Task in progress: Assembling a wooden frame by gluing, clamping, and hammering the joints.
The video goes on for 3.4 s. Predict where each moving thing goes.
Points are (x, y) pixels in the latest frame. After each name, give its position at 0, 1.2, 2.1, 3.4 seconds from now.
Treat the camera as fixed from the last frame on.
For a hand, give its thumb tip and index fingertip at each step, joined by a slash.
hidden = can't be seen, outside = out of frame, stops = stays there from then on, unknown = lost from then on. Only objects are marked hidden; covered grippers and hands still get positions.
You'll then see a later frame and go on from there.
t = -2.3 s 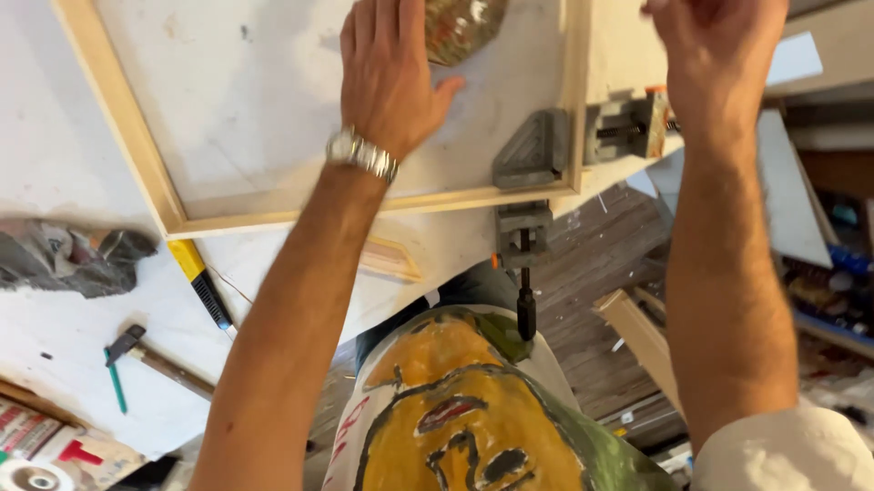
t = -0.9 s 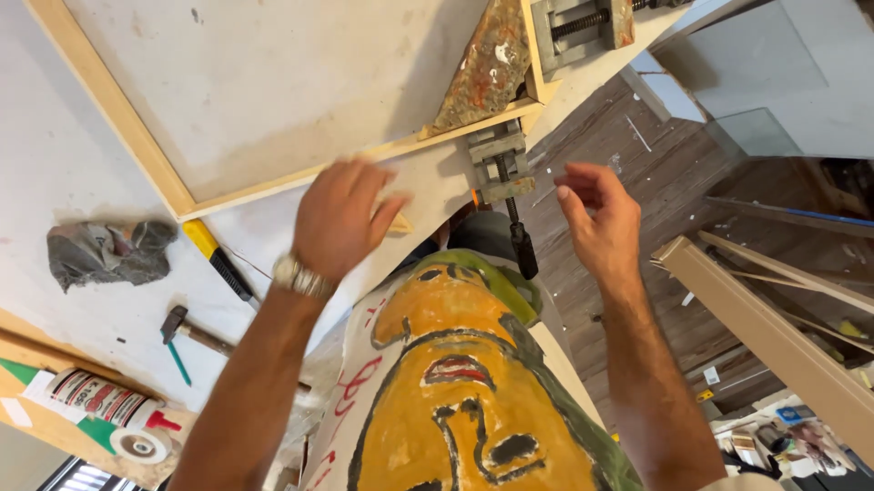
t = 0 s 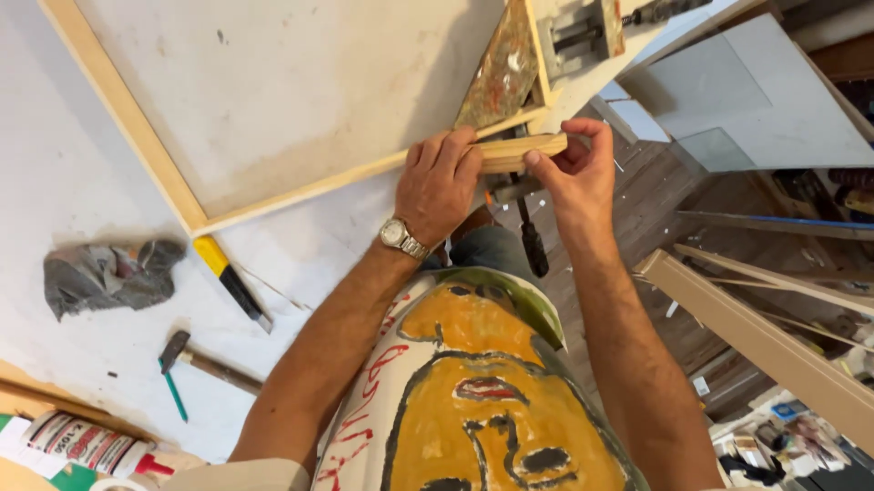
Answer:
paint-stained triangular block: (503, 75) (516, 34) (513, 57) (514, 49)
short mitred wood offcuts: (516, 151) (542, 121) (537, 115) (537, 115)
grey corner clamp with black handle: (513, 188) (513, 180) (516, 171) (513, 170)
left hand: (476, 163)/(477, 154) (517, 169)/(555, 89) (538, 105)/(490, 33) (540, 93)/(490, 46)
right hand: (528, 155)/(565, 127) (541, 243)/(545, 229) (535, 203)/(590, 163) (536, 225)/(523, 240)

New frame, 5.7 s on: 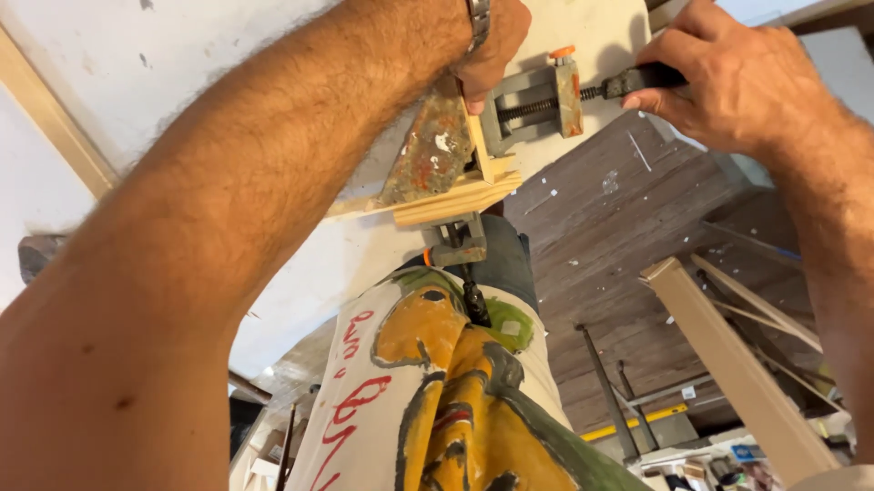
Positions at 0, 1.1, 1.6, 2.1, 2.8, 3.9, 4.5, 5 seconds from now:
paint-stained triangular block: (432, 147) hidden hidden (451, 89) stops
short mitred wood offcuts: (457, 202) (457, 202) (457, 202) (457, 202) (457, 202) (481, 149) (460, 162) (463, 161)
grey corner clamp with black handle: (456, 240) (456, 240) (456, 240) (456, 240) (488, 198) (478, 192) stops
paint-stained grey corner clamp: (537, 105) (551, 35) (555, 21) stops
light wooden frame: (355, 207) hidden hidden (352, 200) (366, 189) stops
right hand: (629, 103)/(649, 55) outside (520, 118)/(564, 90) (670, 143)/(676, 177) (507, 247)/(511, 274) (444, 188)/(523, 128) (444, 190)/(494, 140) (544, 209)/(579, 166)

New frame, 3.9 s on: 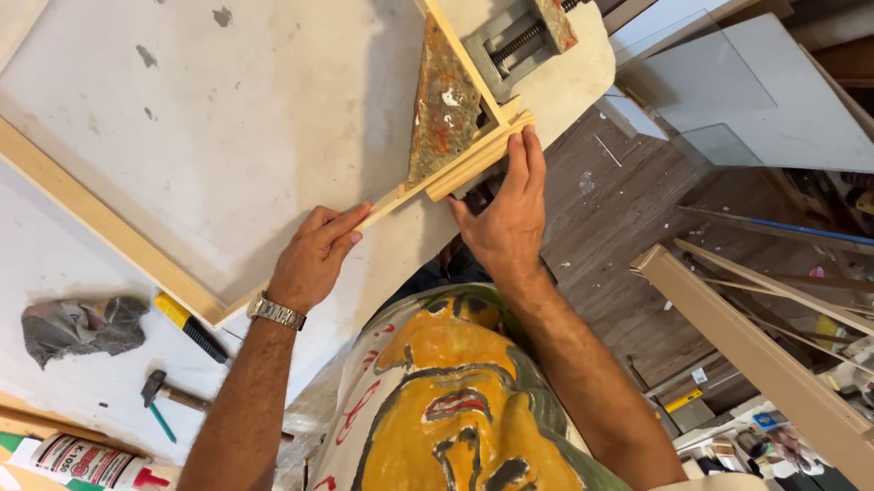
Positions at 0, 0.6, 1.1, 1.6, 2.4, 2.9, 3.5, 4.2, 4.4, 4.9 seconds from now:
short mitred wood offcuts: (479, 158) (461, 173) (464, 172) (464, 172) (469, 175) (453, 155) stops
grey corner clamp with black handle: (478, 194) (478, 194) (478, 194) (488, 200) (500, 201) (500, 201) (500, 201) (499, 198) (496, 193) (484, 172)
paint-stained grey corner clamp: (520, 38) (520, 38) (520, 38) (520, 38) (520, 38) (520, 38) (520, 38) (539, 27) (545, 28) outside
light wooden frame: (376, 213) (375, 214) (377, 213) (374, 215) (372, 219) (377, 217) (332, 222) stops
left hand: (358, 233)/(368, 208) (357, 232)/(369, 206) (358, 232)/(371, 205) (356, 235)/(368, 205) (356, 238)/(367, 209) (359, 237)/(368, 208) (368, 285)/(349, 259) (559, 237)/(558, 223) (532, 243)/(525, 226) (541, 212)/(512, 207)
right hand: (450, 198)/(516, 132) (452, 198)/(492, 146) (545, 201)/(568, 160) (504, 254)/(524, 249) (506, 168)/(549, 93) (537, 118)/(582, 79) (668, 135)/(662, 149) (582, 18)/outside (601, 22)/outside (605, 2)/outside

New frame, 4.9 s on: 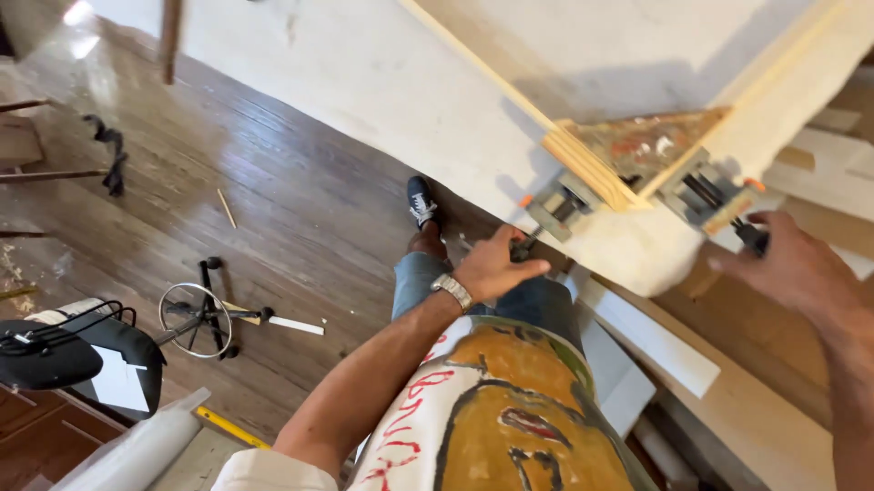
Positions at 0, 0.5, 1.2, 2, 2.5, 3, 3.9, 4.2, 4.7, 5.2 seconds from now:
wooden-handled hammer: (171, 34) (171, 34) (171, 34) outside (512, 161) (645, 299) (632, 288) (606, 283) (634, 331) (555, 404)
small nails: hidden hidden hidden hidden (429, 137) (609, 298) (600, 282) (571, 264) (609, 224) (643, 189)
left hand: (544, 265)/(522, 242) (255, 70)/(267, 67) outside outside (427, 140)/(429, 126) (585, 307)/(595, 304) (602, 291)/(597, 279) (581, 265)/(574, 262) (629, 187)/(623, 192) (643, 176)/(629, 189)
right hand: (713, 258)/(756, 224) (594, 203)/(580, 199) outside outside (427, 143)/(449, 138) (596, 306)/(591, 303) (597, 288)/(587, 293) (575, 269)/(566, 275) (619, 314)/(602, 315) (553, 387)/(535, 396)

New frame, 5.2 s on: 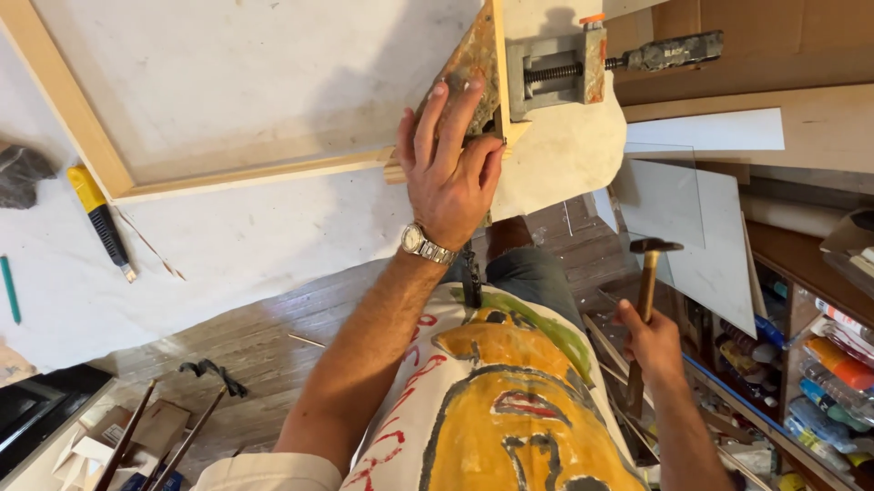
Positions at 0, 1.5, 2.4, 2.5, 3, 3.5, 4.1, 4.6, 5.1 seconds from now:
wooden-handled hammer: (645, 300) (603, 322) (606, 221) (571, 220) (542, 211) (551, 212) (639, 232) (653, 238) (579, 208)
left hand: (493, 132)/(494, 154) (492, 136)/(489, 156) (492, 137)/(489, 152) (495, 139)/(491, 150) (495, 138)/(491, 149) (496, 139)/(488, 151) (491, 120)/(437, 41) (486, 111)/(512, 7) (490, 108)/(512, 11)
right hand: (622, 303)/(616, 320) (609, 336)/(593, 346) (579, 300)/(587, 272) (563, 300)/(575, 277) (543, 285)/(556, 266) (551, 291)/(564, 269) (594, 309)/(607, 279) (597, 318)/(611, 276) (573, 301)/(599, 254)

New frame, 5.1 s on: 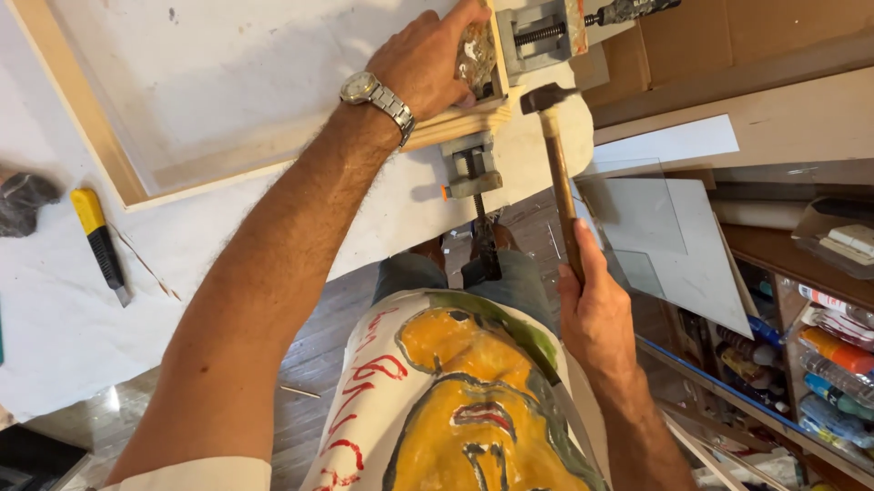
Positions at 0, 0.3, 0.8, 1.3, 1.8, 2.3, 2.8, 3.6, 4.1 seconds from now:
wooden-handled hammer: (561, 184) (562, 159) (578, 161) (624, 191) (626, 179) (620, 175) (577, 171) (175, 256) outside
left hand: (473, 104)/(485, 21) (473, 105)/(484, 15) (473, 106)/(486, 19) (471, 107)/(485, 18) (471, 106)/(485, 18) (470, 102)/(485, 15) (473, 105)/(485, 19) (216, 279)/(191, 260) outside
right hand: (567, 274)/(585, 225) (567, 264)/(580, 221) (570, 272)/(590, 229) (586, 281)/(613, 254) (586, 278)/(611, 259) (585, 273)/(620, 250) (571, 270)/(597, 224) (366, 343)/(358, 313) (383, 322)/(392, 303)

